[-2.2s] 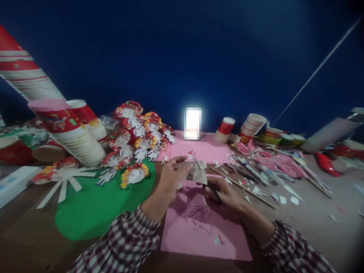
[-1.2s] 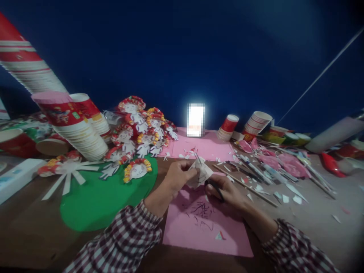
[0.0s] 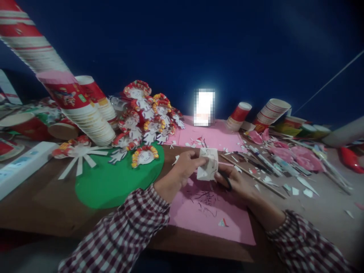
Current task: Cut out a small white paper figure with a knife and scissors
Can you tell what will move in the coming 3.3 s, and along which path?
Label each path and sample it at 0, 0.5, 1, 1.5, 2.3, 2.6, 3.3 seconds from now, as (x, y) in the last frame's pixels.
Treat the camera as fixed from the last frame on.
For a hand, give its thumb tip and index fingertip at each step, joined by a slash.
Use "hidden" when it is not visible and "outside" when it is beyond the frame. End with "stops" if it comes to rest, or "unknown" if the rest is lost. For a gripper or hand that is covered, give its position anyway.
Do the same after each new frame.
black-handled scissors: (217, 171) (218, 171) (227, 158) (237, 154) stops
left hand: (209, 159)/(207, 158) (208, 160)/(207, 157) (211, 160)/(209, 157) (215, 165)/(212, 160) (216, 163)/(211, 161) (214, 163)/(210, 162) (217, 163)/(211, 159)
right hand: (214, 175)/(209, 178) (214, 174)/(208, 176) (218, 165)/(215, 155) (227, 159)/(227, 150) (226, 159)/(227, 150) (222, 165)/(227, 153) (230, 157)/(229, 154)

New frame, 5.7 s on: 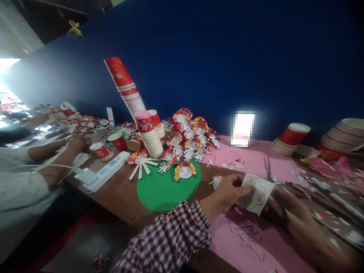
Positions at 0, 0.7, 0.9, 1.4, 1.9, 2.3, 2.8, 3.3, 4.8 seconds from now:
small white paper piece with drawn figure: (255, 193) (253, 192) (255, 193) (256, 195) (257, 196) (256, 195) (253, 190) (244, 181) (256, 185)
black-handled scissors: (273, 190) (270, 191) (287, 188) (293, 186) (291, 188) (291, 190) (298, 188) (266, 203) (288, 189)
left hand: (261, 190)/(252, 184) (259, 188)/(252, 184) (257, 189)/(251, 183) (257, 192)/(254, 187) (257, 194)/(257, 190) (258, 193)/(259, 190) (253, 186)/(251, 184) (245, 177)/(242, 175) (255, 178)/(245, 169)
right hand: (260, 199)/(259, 194) (264, 198)/(256, 194) (272, 191)/(269, 185) (271, 194)/(279, 179) (270, 193)/(276, 181) (270, 195)/(272, 181) (278, 189)/(283, 176) (270, 207)/(255, 204) (273, 193)/(269, 182)

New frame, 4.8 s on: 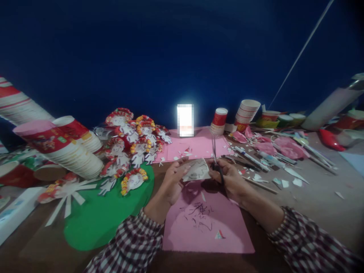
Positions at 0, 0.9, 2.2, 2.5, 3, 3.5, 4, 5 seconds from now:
small white paper piece with drawn figure: (196, 171) (188, 171) (191, 174) (192, 175) (194, 170) stops
black-handled scissors: (217, 165) (206, 176) (216, 165) (214, 166) (214, 165) (214, 167) stops
left hand: (192, 167)/(188, 159) (190, 166)/(189, 163) (193, 170)/(190, 167) (195, 172)/(191, 168) (197, 173)/(196, 167) stops
right hand: (208, 173)/(206, 164) (204, 179)/(201, 182) (207, 174)/(207, 163) stops

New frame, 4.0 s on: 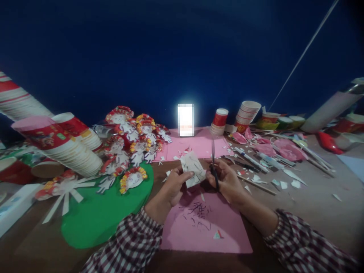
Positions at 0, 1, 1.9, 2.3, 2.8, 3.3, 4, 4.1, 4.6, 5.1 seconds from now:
small white paper piece with drawn figure: (193, 170) (193, 169) (174, 156) (170, 155) (180, 161) (184, 162) (186, 163) (186, 164) (186, 161) (187, 161)
black-handled scissors: (213, 166) (214, 167) (203, 186) (200, 187) (201, 188) (200, 185) stops
left hand: (197, 173)/(196, 168) (197, 174)/(194, 168) (176, 157)/(172, 154) (173, 156)/(171, 152) (183, 161)/(179, 158) (187, 164)/(184, 160) stops
right hand: (204, 175)/(206, 161) (204, 176)/(206, 163) (196, 194)/(194, 187) (196, 197)/(194, 194) (197, 195)/(194, 192) (199, 192)/(194, 189) stops

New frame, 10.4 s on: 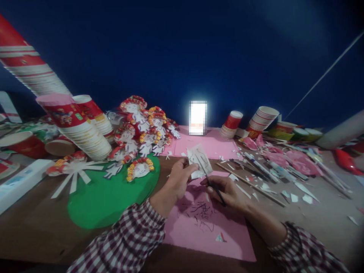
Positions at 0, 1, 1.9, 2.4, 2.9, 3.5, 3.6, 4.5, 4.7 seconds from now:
small white paper piece with drawn figure: (199, 162) (197, 163) (198, 165) (200, 165) (200, 167) (200, 167) (200, 166) (204, 170) (204, 172)
left hand: (200, 166)/(196, 161) (202, 164)/(197, 159) (204, 166)/(200, 163) (202, 162)/(197, 159) (206, 166)/(200, 163) (208, 167)/(202, 164) (207, 166)/(203, 163) (202, 165)/(197, 161) (203, 167)/(201, 164)
right hand: (205, 189)/(202, 188) (210, 188)/(206, 191) (207, 189)/(205, 189) (210, 187)/(209, 191) (211, 185)/(205, 187) (210, 187)/(208, 189) (210, 186)/(210, 190) (210, 188)/(212, 193) (210, 187)/(211, 193)

